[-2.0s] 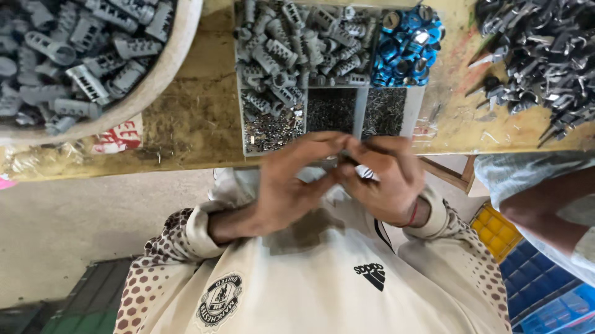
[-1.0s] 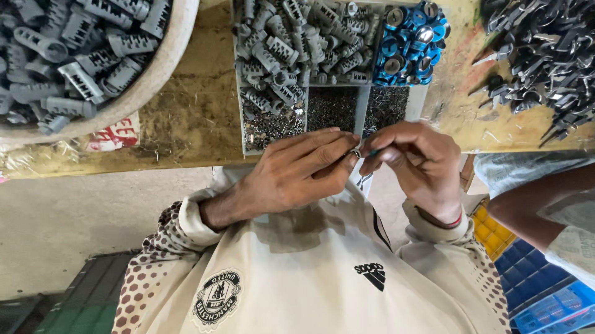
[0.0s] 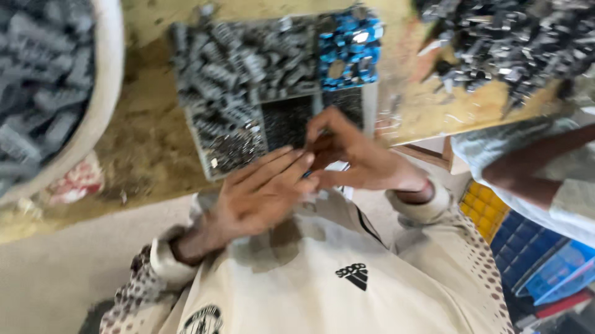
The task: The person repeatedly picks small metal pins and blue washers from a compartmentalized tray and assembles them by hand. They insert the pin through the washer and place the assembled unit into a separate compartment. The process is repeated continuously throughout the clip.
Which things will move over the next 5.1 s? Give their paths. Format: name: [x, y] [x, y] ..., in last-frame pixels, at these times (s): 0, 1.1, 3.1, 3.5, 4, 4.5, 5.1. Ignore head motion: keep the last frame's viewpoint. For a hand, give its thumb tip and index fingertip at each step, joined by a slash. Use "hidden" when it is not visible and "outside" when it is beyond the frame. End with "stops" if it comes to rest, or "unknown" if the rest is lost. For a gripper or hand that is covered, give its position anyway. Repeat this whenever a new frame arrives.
grey lock cylinder: [303, 171] [310, 172] [397, 63] stops
blue lock cap: [307, 174] [314, 174] [397, 75] stops
black-headed keys on a ring: hidden [341, 171] [399, 88] stops
left hand: [290, 200]/[311, 180] [300, 184]/[305, 164] [235, 152]/[227, 141] [222, 150]/[215, 146] [239, 150]/[232, 143] [247, 160]/[242, 152] [245, 158]/[251, 145]
right hand: [314, 183]/[315, 150] [329, 178]/[335, 156] outside [489, 29]/[534, 6] [323, 142]/[320, 133] [301, 145]/[299, 133] [302, 137]/[299, 125]

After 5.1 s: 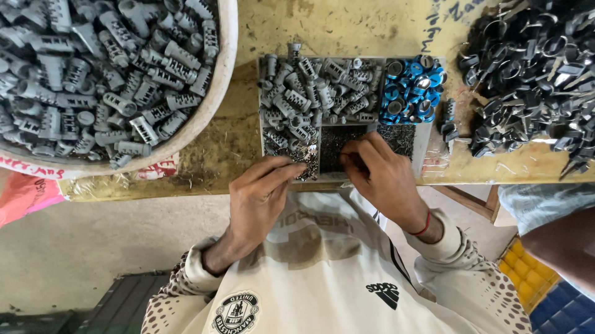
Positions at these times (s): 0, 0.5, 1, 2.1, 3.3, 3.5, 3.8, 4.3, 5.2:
left hand: [291, 173]/[300, 163] [328, 177]/[332, 167] [342, 179]/[349, 165] [336, 199]/[339, 192] [342, 187]/[346, 177] [349, 190]/[351, 180] [347, 187]/[353, 182] [346, 189]/[348, 183] [343, 197]/[350, 194]
right hand: [346, 163]/[346, 152] [347, 174]/[350, 163] [364, 177]/[360, 176] [354, 195]/[361, 170] [408, 159]/[412, 155] [389, 174]/[394, 164] [357, 191]/[368, 183] [353, 184]/[364, 182] [370, 81]/[381, 76]

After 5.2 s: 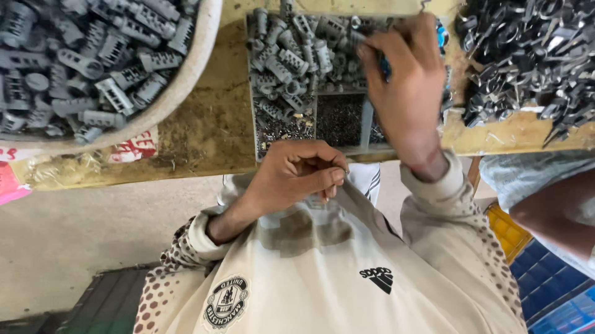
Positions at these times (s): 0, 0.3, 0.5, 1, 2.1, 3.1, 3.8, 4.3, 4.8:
grey lock cylinder: [448, 76] [448, 76] [448, 76] [448, 76] [448, 76] [448, 76] [398, 125] [351, 105] hidden
blue lock cap: [444, 89] [444, 89] [444, 89] [444, 89] [444, 89] [444, 89] [408, 133] [355, 115] hidden
black-headed keys on a ring: [447, 99] [447, 99] [447, 99] [447, 99] [447, 99] [447, 99] [433, 151] [365, 151] hidden
grey lock cylinder: hidden hidden [361, 48] [357, 151] [348, 160] [349, 171] [356, 165] [348, 160] hidden
blue lock cap: hidden hidden hidden hidden [399, 66] [352, 174] [364, 165] [354, 160] hidden
left hand: [338, 173]/[345, 169] [345, 163]/[350, 160] [346, 165]/[352, 162] [343, 157]/[343, 157] [340, 162]/[345, 153] [349, 177]/[360, 155] [358, 170]/[364, 150] [352, 169]/[353, 147] [316, 180]/[312, 171]
right hand: [365, 46]/[377, 39] [370, 66]/[377, 53] [366, 58]/[372, 47] [370, 141]/[359, 135] [408, 72]/[416, 66] [359, 173]/[357, 139] [431, 157]/[458, 139] [349, 187]/[377, 146] [418, 108]/[439, 81]

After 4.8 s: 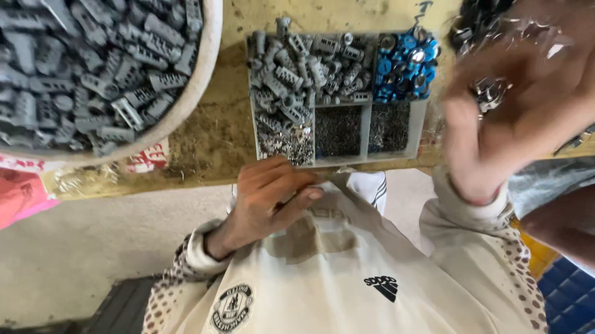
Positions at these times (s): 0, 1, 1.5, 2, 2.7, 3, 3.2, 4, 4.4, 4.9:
left hand: [318, 189]/[314, 180] [323, 168]/[324, 159] [340, 166]/[346, 153] [338, 172]/[351, 158] [335, 172]/[347, 160] [335, 182]/[349, 174] [337, 184]/[354, 180] [344, 171]/[343, 160] [338, 170]/[342, 161] [332, 174]/[335, 165]
right hand: [414, 118]/[432, 92] [351, 156]/[352, 143] [358, 171]/[358, 160] [355, 177]/[355, 164] [354, 175]/[350, 164] [356, 184]/[351, 172] [357, 185]/[351, 176] [356, 166]/[362, 150] [374, 154]/[373, 143] [388, 142]/[391, 138]

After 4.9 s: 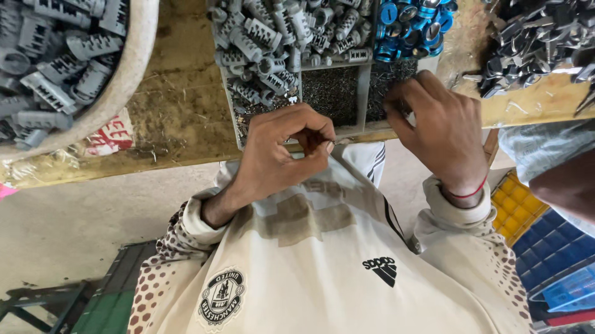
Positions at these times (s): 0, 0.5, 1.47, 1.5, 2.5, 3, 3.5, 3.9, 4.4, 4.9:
grey lock cylinder: hidden hidden hidden hidden hidden [372, 22] [350, 137] [343, 135] [338, 136] hidden
left hand: [325, 144]/[328, 135] [336, 144]/[338, 135] [340, 164]/[344, 155] [339, 163]/[343, 154] [333, 167]/[336, 164] [337, 165]/[339, 161] [331, 149]/[333, 143] [331, 149]/[325, 146] [336, 147]/[334, 127] [338, 154]/[342, 146]
right hand: [389, 104]/[393, 100] [359, 153]/[366, 138] [355, 174]/[355, 159] [354, 173]/[355, 158] [383, 39]/[366, 24] [386, 50]/[386, 29] [357, 132]/[351, 122] [357, 136]/[343, 135] [349, 139]/[347, 119] [418, 36]/[412, 20]

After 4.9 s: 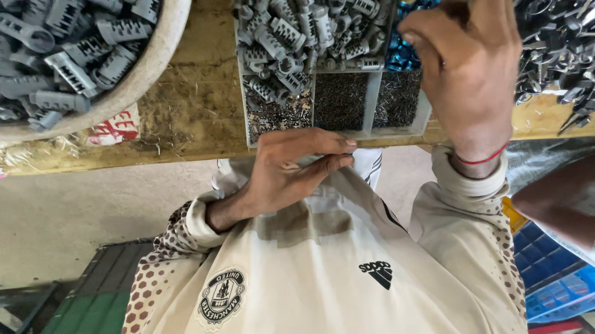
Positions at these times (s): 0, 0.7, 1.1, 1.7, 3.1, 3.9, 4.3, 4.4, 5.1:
grey lock cylinder: hidden hidden hidden [350, 136] [347, 149] [349, 143] [360, 150] [352, 144] hidden
blue lock cap: hidden [396, 27] [459, 24] [379, 125] [355, 149] [357, 144] [368, 151] [360, 144] hidden
black-headed keys on a ring: hidden hidden hidden hidden hidden [530, 92] [422, 150] [414, 155] [431, 119]
left hand: [342, 159]/[347, 150] [345, 157]/[348, 146] [342, 155]/[346, 147] [339, 150]/[343, 139] [351, 155]/[355, 137] [350, 151]/[359, 133] [362, 157]/[370, 132] [355, 153]/[362, 129] [371, 147]/[381, 107]
right hand: [424, 51]/[420, 36] [420, 56]/[422, 38] [467, 43]/[465, 36] [390, 127]/[379, 116] [515, 90]/[517, 87] [541, 89]/[533, 87] [430, 140]/[436, 127] [404, 148]/[409, 135] [439, 125]/[442, 111]

